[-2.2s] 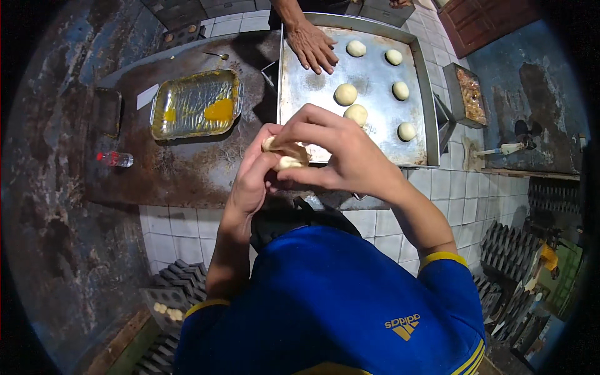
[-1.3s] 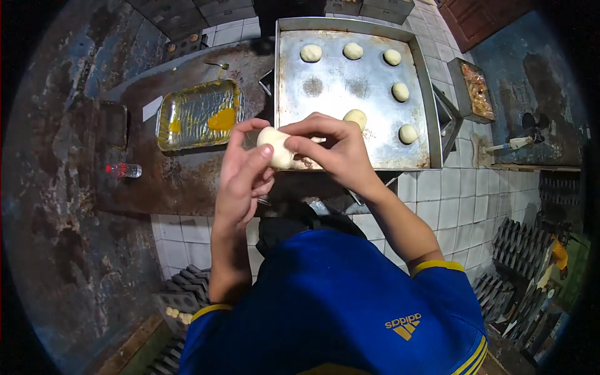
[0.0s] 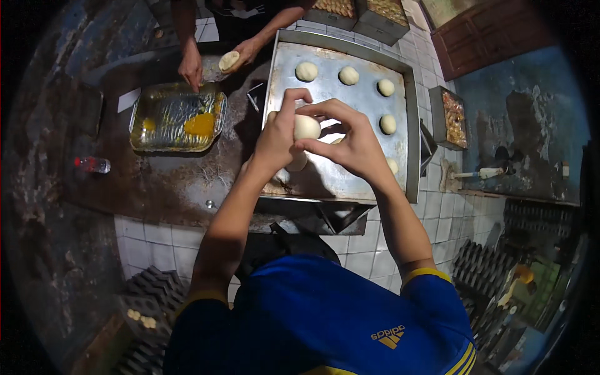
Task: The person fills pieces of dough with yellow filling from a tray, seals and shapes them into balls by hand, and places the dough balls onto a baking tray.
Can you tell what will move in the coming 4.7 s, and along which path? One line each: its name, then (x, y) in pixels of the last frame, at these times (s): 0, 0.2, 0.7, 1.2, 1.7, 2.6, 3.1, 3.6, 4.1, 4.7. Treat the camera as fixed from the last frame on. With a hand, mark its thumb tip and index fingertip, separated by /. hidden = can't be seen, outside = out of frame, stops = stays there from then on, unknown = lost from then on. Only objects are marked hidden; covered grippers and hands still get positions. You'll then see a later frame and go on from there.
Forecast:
pale dough ball: (306, 128) (306, 110) (292, 109) stops
pale dough ball: (340, 151) (340, 151) (340, 151) (335, 150) (197, 146) (138, 202) (118, 197) (98, 206) (107, 186) (110, 161)
small metal spoon: (213, 204) (213, 204) (213, 204) (213, 204) (213, 204) hidden hidden (169, 123) (148, 150) (133, 157)
left hand: (327, 134)/(305, 100) (312, 121)/(302, 88) (261, 133)/(234, 102) (239, 167)/(225, 148) (187, 124)/(213, 140) (162, 199)/(159, 194) (134, 196)/(129, 196) (110, 206)/(106, 200) (116, 192)/(111, 179) (97, 163)/(120, 155)
right hand: (302, 146)/(303, 113) (304, 120)/(303, 99) (282, 119)/(288, 91) (346, 161)/(340, 146) (209, 157)/(213, 148) (136, 165)/(151, 161) (197, 172)/(198, 166) (169, 126)/(165, 122) (152, 146)/(150, 146) (149, 164)/(130, 155)

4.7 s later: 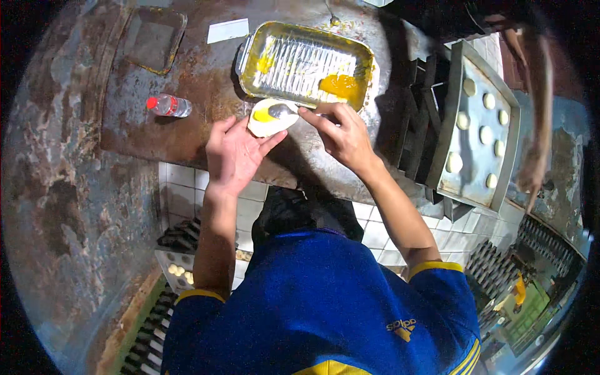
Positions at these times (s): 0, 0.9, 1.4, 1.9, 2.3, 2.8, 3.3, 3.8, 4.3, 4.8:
pale dough ball: (272, 117) (351, 148) (335, 142) (319, 154) (320, 158) (319, 177) (323, 181) (321, 192) (300, 169) (309, 191)
small metal spoon: (286, 112) (346, 176) stops
left hand: (233, 113)/(272, 107) (292, 142)/(328, 130) (306, 152)/(320, 129) (317, 146)/(322, 128) (315, 152)/(323, 130) (312, 156)/(321, 137) (306, 153)/(322, 130) (288, 165)/(313, 130) (301, 157)/(305, 131) (284, 160)/(305, 132)
right hand: (323, 129)/(304, 113) (322, 163)/(338, 111) (336, 144)/(340, 120) (332, 159)/(339, 110) (323, 184)/(310, 134) (322, 192)/(313, 127) (319, 189)/(317, 145) (325, 165)/(322, 151) (325, 178)/(327, 124) (309, 185)/(307, 152)

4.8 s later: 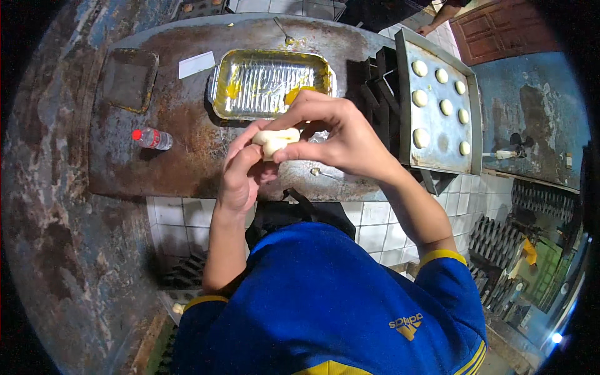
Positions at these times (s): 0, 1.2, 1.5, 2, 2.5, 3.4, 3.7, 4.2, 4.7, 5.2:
pale dough ball: (276, 142) (401, 139) (477, 147) (475, 142) (459, 142) (518, 121) (518, 121) (518, 121) hidden hidden
pale dough ball: hidden hidden hidden hidden hidden hidden (445, 106) (435, 101) (448, 128) (449, 112)
left hand: (258, 144)/(273, 126) (419, 146)/(418, 120) (483, 163)/(487, 135) (464, 148)/(467, 123) (449, 156)/(451, 121) (402, 120)/(394, 103) (423, 132)/(420, 121) (428, 110)/(434, 91) (426, 85)/(421, 89) (427, 77)/(418, 91)
right hand: (281, 157)/(274, 132) (396, 146)/(388, 112) (470, 157)/(462, 129) (483, 163)/(483, 144) (452, 150)/(451, 136) (503, 150)/(490, 132) (458, 193)/(446, 185) (424, 108)/(426, 101) (443, 125)/(429, 116) (438, 116)/(435, 108)

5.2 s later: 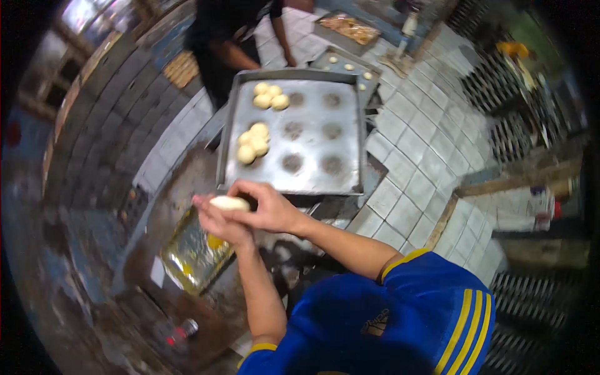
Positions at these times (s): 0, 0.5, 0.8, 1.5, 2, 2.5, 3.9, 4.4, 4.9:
pale dough ball: (230, 203) (181, 285) (209, 289) (203, 319) (209, 328) (196, 317) (201, 303) (193, 306) (208, 287)
small metal spoon: hidden (247, 282) (247, 282) (198, 257) (201, 267) (194, 309) (282, 270) stops
left hand: (197, 199)/(218, 198) (172, 270)/(171, 264) (232, 283)/(216, 271) (214, 314)/(203, 312) (220, 326)/(209, 324) (207, 310)/(199, 308) (208, 299)/(208, 288) (202, 301)/(200, 284) (202, 278)/(210, 264)
right hand: (232, 213)/(234, 198) (176, 266)/(180, 267) (213, 267)/(220, 260) (207, 257)/(201, 256) (205, 260)/(202, 260) (201, 298)/(192, 302) (206, 309)/(191, 289) (205, 303)/(191, 295) (219, 291)/(206, 276)

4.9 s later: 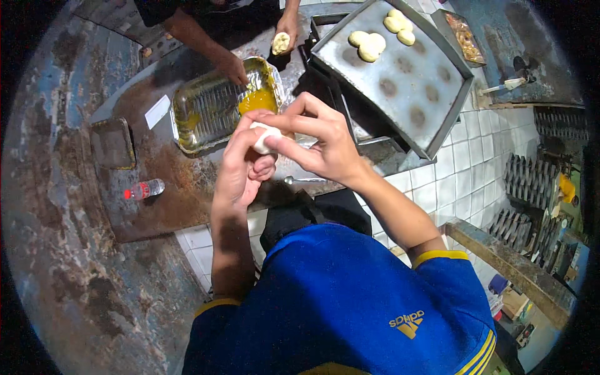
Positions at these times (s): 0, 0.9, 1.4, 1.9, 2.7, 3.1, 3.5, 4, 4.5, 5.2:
pale dough ball: (265, 138) (448, 114) (436, 116) (408, 117) (416, 116) stops
pale dough ball: (376, 42) (376, 42) (376, 42) (376, 42) (372, 46) (400, 75) (330, 76) (209, 165) (224, 184) (189, 216)
left hand: (252, 125)/(268, 116) (470, 123)/(442, 64) (436, 124)/(432, 95) (392, 102)/(373, 67) (373, 64)/(359, 36) (381, 53)/(388, 61) (277, 64)/(321, 73) (218, 130)/(227, 120) (230, 190)/(222, 175) (195, 218)/(181, 212)
right hand: (270, 152)/(265, 124) (441, 123)/(427, 92) (435, 124)/(436, 101) (400, 120)/(407, 96) (381, 52)/(370, 45) (407, 85)/(401, 74) (321, 69)/(325, 72) (191, 156)/(202, 151) (310, 183)/(308, 175) (204, 98)/(201, 96)

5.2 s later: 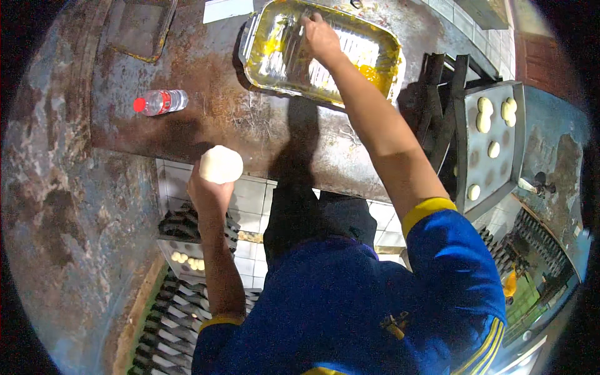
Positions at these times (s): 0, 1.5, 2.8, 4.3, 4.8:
pale dough ball: (221, 165) (269, 147) (383, 225) (535, 302) (523, 244)
small metal spoon: hidden (290, 136) (353, 195) stops
left hand: (229, 170)/(214, 156) (293, 135)/(284, 117) (364, 178)/(374, 170) (516, 274)/(539, 241) (493, 215)/(505, 191)
right hand: (307, 29)/(303, 23) (334, 160)/(316, 143) (367, 229)/(395, 169) (496, 254)/(503, 229) (493, 237)/(508, 215)

